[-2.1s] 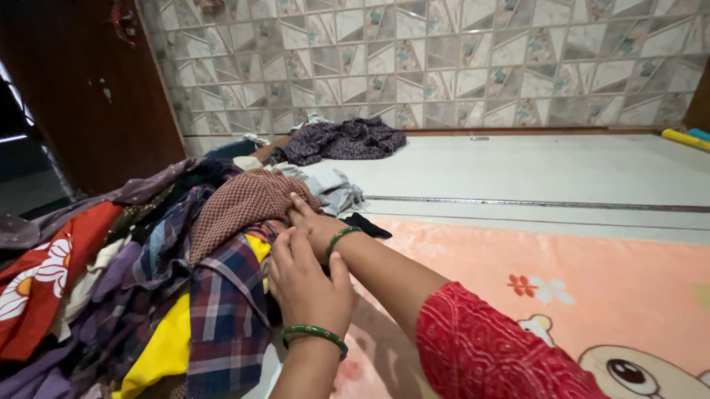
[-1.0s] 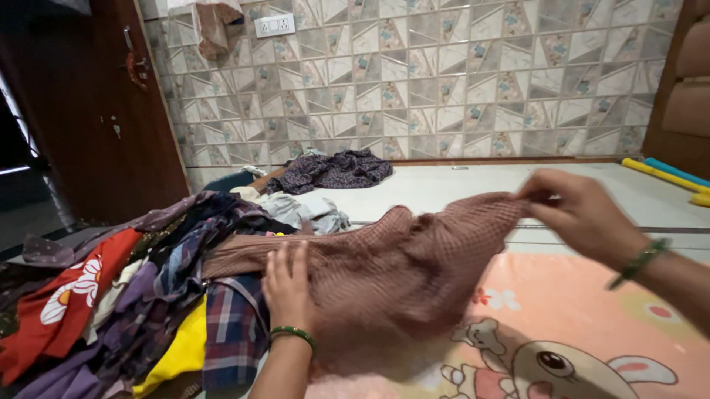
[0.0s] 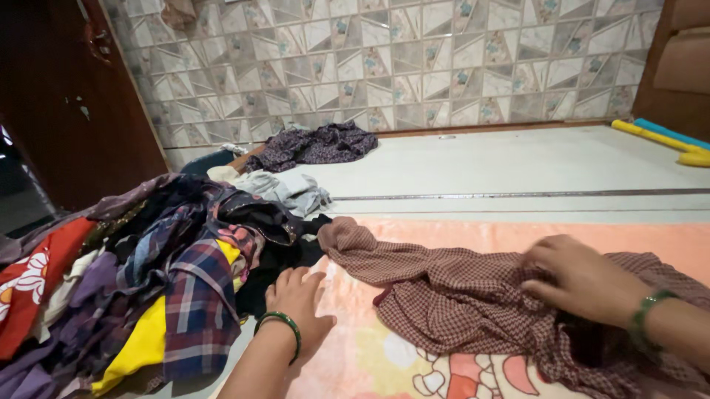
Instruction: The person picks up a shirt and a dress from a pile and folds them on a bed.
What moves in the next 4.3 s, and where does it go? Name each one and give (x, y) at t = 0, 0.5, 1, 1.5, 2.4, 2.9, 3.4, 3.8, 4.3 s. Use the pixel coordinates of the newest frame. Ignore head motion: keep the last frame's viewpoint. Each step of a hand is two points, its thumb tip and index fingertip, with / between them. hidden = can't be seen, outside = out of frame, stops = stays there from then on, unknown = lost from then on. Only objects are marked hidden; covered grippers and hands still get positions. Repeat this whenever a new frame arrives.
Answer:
maroon checked shirt: (499, 297) (496, 300) (494, 314) (506, 313) (539, 319) (512, 319) (503, 312) (502, 273) (491, 255)
left hand: (333, 322)/(321, 276) (321, 332)/(293, 300) (329, 328)/(313, 294) (390, 346)/(394, 297) (509, 339)/(525, 312) (435, 303)/(425, 283) (412, 287)/(412, 257) (393, 215)/(387, 196) (333, 135)/(320, 124)
right hand: (530, 287)/(528, 269) (444, 309)/(417, 294) (585, 344)/(576, 302) (659, 359)/(597, 299) outside/(674, 332) outside/(661, 351) (692, 329)/(674, 302) outside outside

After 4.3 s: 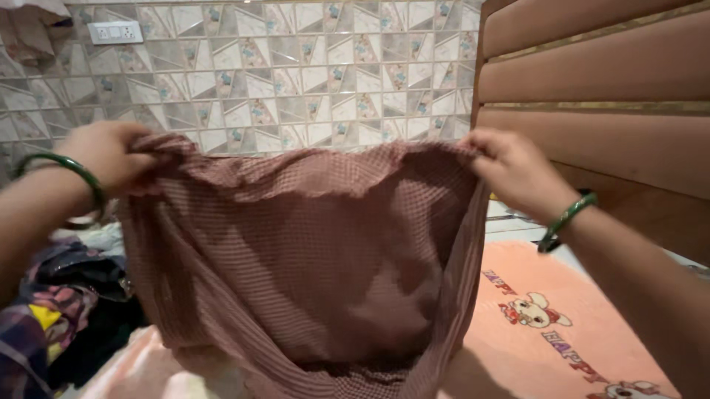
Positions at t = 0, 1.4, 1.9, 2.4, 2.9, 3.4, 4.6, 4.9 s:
maroon checked shirt: (311, 266) (441, 310) (435, 308) (406, 301) (395, 304) (406, 300) (416, 319) (419, 321)
left hand: (162, 169)/(152, 159) (488, 245)/(482, 235) (440, 275)/(441, 258) (333, 381)/(322, 359) (357, 379)/(364, 379) (412, 359)/(421, 356) (359, 393)/(371, 376) outside
right hand: (470, 161)/(456, 159) (595, 384)/(587, 355) (583, 362)/(567, 355) (495, 353)/(499, 335) outside outside outside/(577, 394) outside

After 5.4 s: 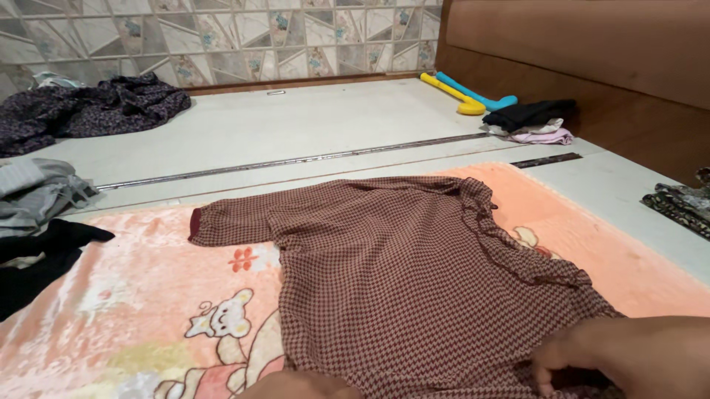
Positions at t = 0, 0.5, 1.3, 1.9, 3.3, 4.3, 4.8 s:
maroon checked shirt: (399, 283) (385, 276) (372, 260) (399, 266) (387, 263) (392, 272) (392, 272)
left hand: outside (300, 323)/(302, 323) (250, 183)/(249, 181) (369, 217)/(370, 220) (288, 210)/(293, 213) (349, 242)/(324, 212) (349, 242)/(323, 212)
right hand: outside (552, 371)/(531, 346) (432, 252)/(419, 223) (444, 260)/(454, 244) (450, 231)/(454, 204) (450, 230)/(453, 203) (434, 249)/(415, 223)

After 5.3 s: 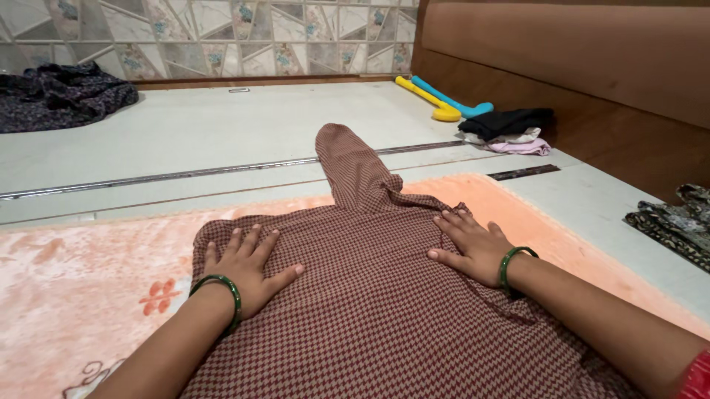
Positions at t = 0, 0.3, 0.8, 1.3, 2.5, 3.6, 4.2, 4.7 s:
maroon checked shirt: (361, 294) (361, 294) (361, 294) (361, 294) (366, 330) (356, 302) (344, 286) (343, 293)
left hand: (301, 270)/(271, 230) (272, 261)/(232, 224) (312, 245)/(280, 223) (386, 276)/(352, 237) outside outside/(254, 339) (215, 311)/(210, 296) (231, 333)/(201, 286)
right hand: (432, 256)/(438, 218) (431, 255)/(438, 217) (427, 256)/(438, 219) (425, 259)/(435, 220) outside (489, 252)/(472, 234) (442, 202)/(440, 183) (477, 269)/(492, 259)

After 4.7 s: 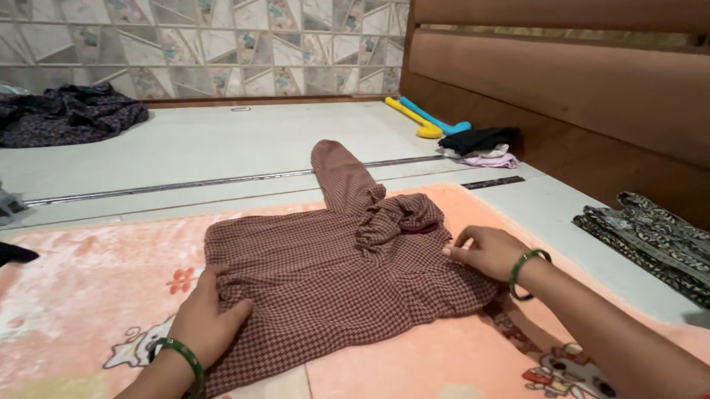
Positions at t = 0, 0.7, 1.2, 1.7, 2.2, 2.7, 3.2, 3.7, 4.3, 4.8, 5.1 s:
left hand: (248, 303)/(221, 267) (317, 342)/(314, 284) (317, 358)/(312, 303) (318, 356)/(315, 299) (290, 334)/(264, 287) (287, 337)/(264, 288) (429, 246)/(430, 228) (411, 196)/(409, 186) (215, 268)/(208, 254) (217, 294)/(211, 279) (184, 288)/(181, 273)
right hand: (446, 251)/(460, 244) (463, 235)/(472, 234) (469, 274)/(482, 265) (404, 311)/(389, 266) (413, 302)/(408, 259) (433, 274)/(429, 248) (468, 273)/(450, 262) (468, 278)/(453, 266) (450, 259)/(449, 250) (435, 265)/(424, 250) (432, 263)/(428, 250)

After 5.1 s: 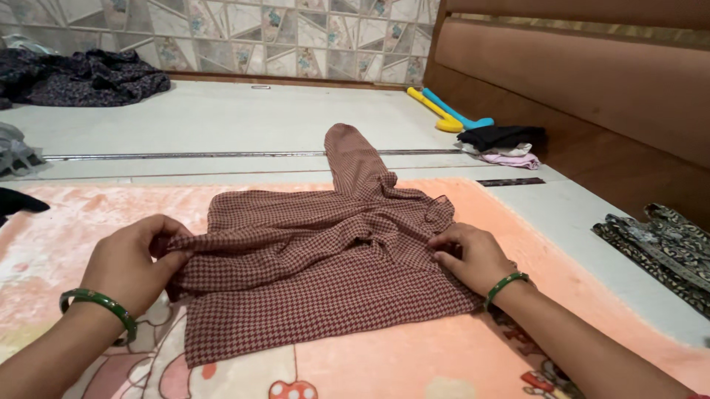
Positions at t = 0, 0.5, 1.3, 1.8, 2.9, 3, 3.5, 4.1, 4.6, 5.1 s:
maroon checked shirt: (333, 257) (331, 261) (322, 263) (329, 254) (341, 258) (342, 258) (341, 261) (342, 261) (347, 257) (347, 257)
left hand: (184, 256)/(182, 241) (193, 271)/(171, 261) (107, 257)/(99, 259) (104, 281)/(108, 286) (258, 335)/(268, 265) (248, 341)/(269, 264) (211, 339)/(279, 274) (218, 349)/(283, 291) (269, 317)/(290, 273) (270, 323)/(284, 282)
right hand: (437, 257)/(433, 244) (436, 253)/(430, 225) (434, 325)/(432, 309) (356, 302)/(338, 266) (349, 324)/(333, 289) (347, 333)/(329, 300) (338, 348)/(324, 321) (346, 341)/(339, 320) (340, 339)/(324, 283) (353, 304)/(345, 270)

